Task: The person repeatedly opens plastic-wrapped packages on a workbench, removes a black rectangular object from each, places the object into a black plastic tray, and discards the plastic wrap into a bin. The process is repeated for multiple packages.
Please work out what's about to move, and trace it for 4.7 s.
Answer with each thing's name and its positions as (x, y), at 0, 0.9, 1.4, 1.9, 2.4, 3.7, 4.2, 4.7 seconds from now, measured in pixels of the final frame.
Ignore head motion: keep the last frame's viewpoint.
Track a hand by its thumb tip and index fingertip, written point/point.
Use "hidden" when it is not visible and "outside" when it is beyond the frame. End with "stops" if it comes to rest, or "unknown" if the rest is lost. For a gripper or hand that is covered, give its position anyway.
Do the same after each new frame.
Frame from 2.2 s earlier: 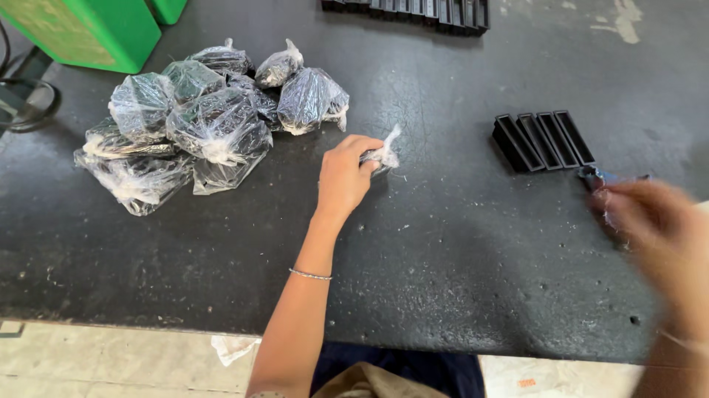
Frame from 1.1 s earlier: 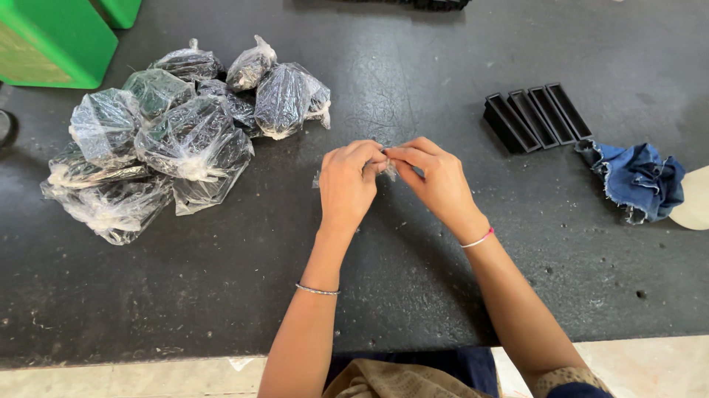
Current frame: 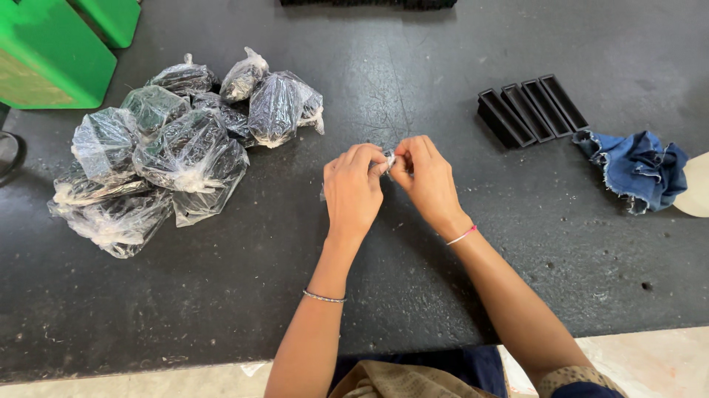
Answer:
clear plastic bag package: (377, 169) (353, 118) (369, 115) (359, 90) (371, 89) (368, 58) (382, 62) (373, 56)
left hand: (384, 163)/(380, 161) (357, 112)/(356, 107) (370, 109)/(373, 102) (364, 83)/(365, 80) (369, 83)/(371, 77) (368, 55)/(370, 51) (375, 58)/(376, 51) (358, 47)/(358, 41)
right hand: (396, 160)/(404, 152) (375, 117)/(369, 104) (392, 104)/(388, 104) (379, 85)/(375, 74) (390, 81)/(386, 76) (389, 53)/(381, 48) (400, 60)/(397, 59) (394, 56)/(391, 54)

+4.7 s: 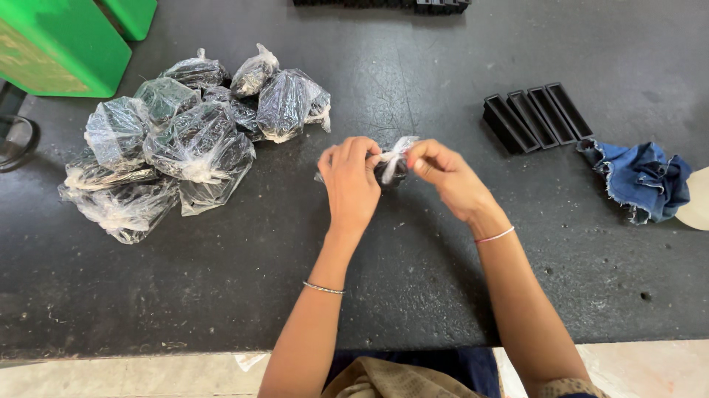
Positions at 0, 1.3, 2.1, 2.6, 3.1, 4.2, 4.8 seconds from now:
clear plastic bag package: (390, 164) (426, 180) (501, 149) (548, 140) (524, 141) (502, 136) (557, 133)
left hand: (374, 155)/(374, 152) (419, 162)/(412, 149) (485, 149)/(497, 141) (526, 141)/(541, 135) (511, 134)/(523, 119) (519, 134)/(512, 128) (554, 139)/(559, 124)
right hand: (413, 162)/(409, 160) (445, 164)/(451, 163) (528, 163)/(523, 144) (588, 147)/(597, 140) (542, 137)/(537, 114) (523, 149)/(526, 131) (592, 143)/(598, 140)

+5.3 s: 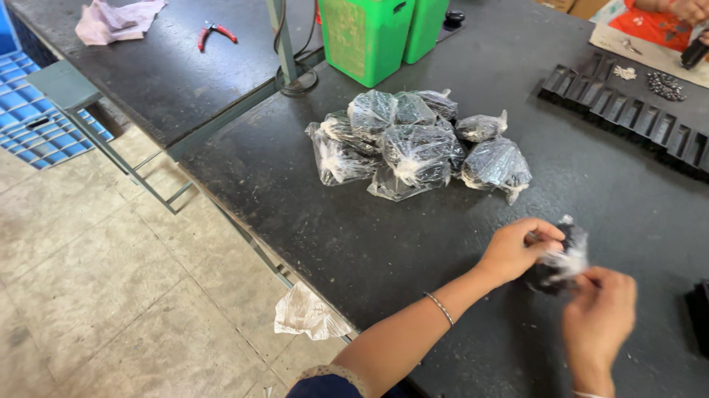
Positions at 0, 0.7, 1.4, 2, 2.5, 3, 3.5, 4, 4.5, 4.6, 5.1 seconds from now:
clear plastic bag package: (559, 259) (572, 267) (568, 232) (613, 227) (616, 218) (654, 276) outside outside outside outside outside
left hand: (558, 251)/(559, 243) (558, 263)/(571, 256) (537, 202)/(552, 193) (619, 229)/(617, 220) (605, 226)/(603, 219) (642, 253)/(642, 243) outside outside outside outside (668, 230)/(665, 236)
right hand: (584, 278)/(587, 282) (592, 293)/(595, 290) (604, 258)/(610, 248) (628, 253)/(636, 247) (627, 247)/(638, 240) (669, 307)/(684, 300) outside outside outside outside outside

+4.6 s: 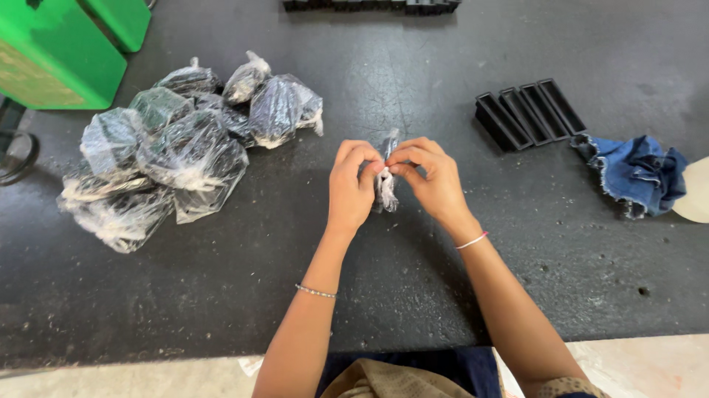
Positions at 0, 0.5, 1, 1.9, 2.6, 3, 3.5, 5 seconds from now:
clear plastic bag package: (387, 177) (379, 162) (380, 168) (374, 173) (342, 182) (344, 196) (346, 186) (140, 246)
black rectangular plastic case: hidden hidden hidden (382, 178) (457, 132) (469, 140) (442, 154) (442, 154)
black rectangular plastic case: hidden hidden hidden hidden (345, 187) (356, 190) (356, 192) (417, 161)
left hand: (380, 162)/(376, 161) (336, 151)/(338, 155) (347, 155)/(349, 158) (332, 152)/(339, 148) (289, 162)/(287, 159) (282, 172)/(283, 169) (283, 171)/(288, 173) (92, 230)/(106, 231)
right hand: (391, 168)/(391, 159) (423, 154)/(425, 151) (424, 153)/(428, 146) (384, 205)/(372, 172) (462, 142)/(481, 123) (456, 165)/(481, 146) (322, 230)/(297, 202) (138, 291)/(121, 217)

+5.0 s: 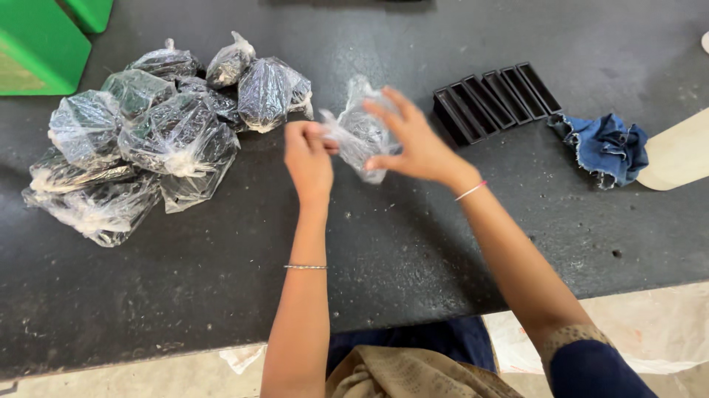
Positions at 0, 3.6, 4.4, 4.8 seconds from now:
clear plastic bag package: (264, 95) hidden (417, 139) (429, 128)
right hand: (369, 161)/(369, 102) (652, 227)/(649, 227) (431, 131)/(428, 123) (437, 128)/(438, 117)

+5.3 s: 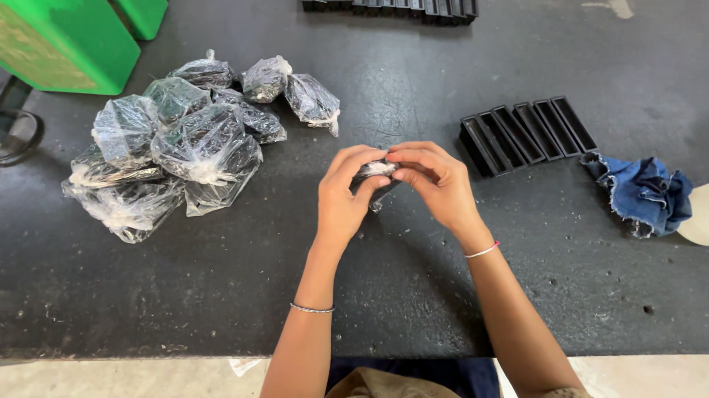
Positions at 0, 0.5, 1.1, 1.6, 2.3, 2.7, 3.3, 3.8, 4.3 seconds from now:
clear plastic bag package: (377, 180) (374, 193) (378, 201) (373, 205) (360, 202) (353, 203) (315, 214) (309, 228) (316, 226)
left hand: (386, 179)/(379, 152) (370, 176)/(371, 161) (391, 203)/(378, 185) (369, 199)/(369, 198) (373, 208)/(373, 206) (371, 208)/(369, 207) (366, 216)/(367, 210) (359, 225)/(363, 220) (364, 223)/(362, 218)
right hand: (398, 174)/(392, 159) (400, 186)/(392, 172) (405, 189)/(402, 186) (398, 196)/(392, 191) (396, 199)/(398, 192) (402, 198)/(395, 202) (387, 221)/(385, 209) (381, 230)/(382, 220) (389, 212)/(383, 209)

